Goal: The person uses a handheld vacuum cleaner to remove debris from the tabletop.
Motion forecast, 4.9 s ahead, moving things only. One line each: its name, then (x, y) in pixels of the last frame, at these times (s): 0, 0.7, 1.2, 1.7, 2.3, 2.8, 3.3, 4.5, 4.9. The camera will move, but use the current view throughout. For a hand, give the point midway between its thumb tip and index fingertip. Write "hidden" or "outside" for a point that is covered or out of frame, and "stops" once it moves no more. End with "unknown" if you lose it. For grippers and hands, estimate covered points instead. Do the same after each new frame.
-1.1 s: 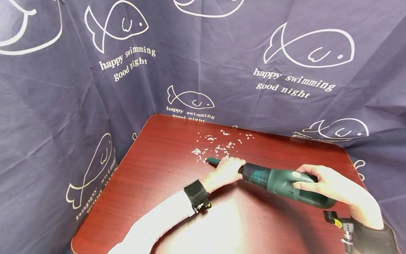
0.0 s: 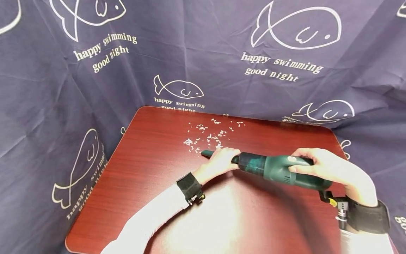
green handheld vacuum cleaner: (270, 168) (269, 169) (267, 168) (261, 165) (260, 164) (262, 165) (265, 168) (262, 169) (258, 166)
left hand: (237, 164) (237, 164) (235, 161) (231, 159) (230, 158) (232, 161) (233, 164) (230, 165) (227, 161)
right hand: (289, 168) (288, 169) (286, 168) (279, 164) (279, 161) (281, 161) (286, 163) (282, 165) (277, 160)

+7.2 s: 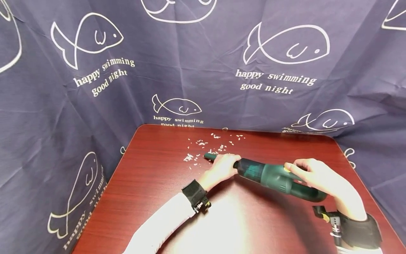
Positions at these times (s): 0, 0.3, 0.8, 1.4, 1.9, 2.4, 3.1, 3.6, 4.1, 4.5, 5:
green handheld vacuum cleaner: (268, 176) (275, 178) (277, 178) (278, 176) (274, 174) (270, 173) (272, 173) (276, 177) stops
left hand: (237, 169) (243, 169) (245, 169) (247, 166) (244, 165) (242, 165) (241, 165) (243, 171) stops
right hand: (289, 173) (298, 175) (301, 174) (302, 173) (297, 170) (294, 169) (295, 169) (302, 171) (302, 170) (299, 171) (300, 176)

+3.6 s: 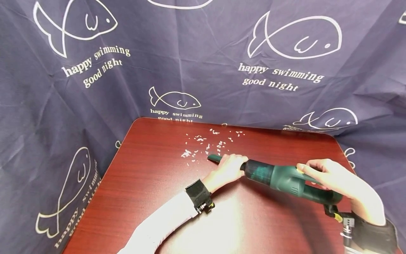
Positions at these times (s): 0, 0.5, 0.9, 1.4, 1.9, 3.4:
right hand: (305, 173) (306, 172) (302, 173) (303, 178) (302, 184) unknown

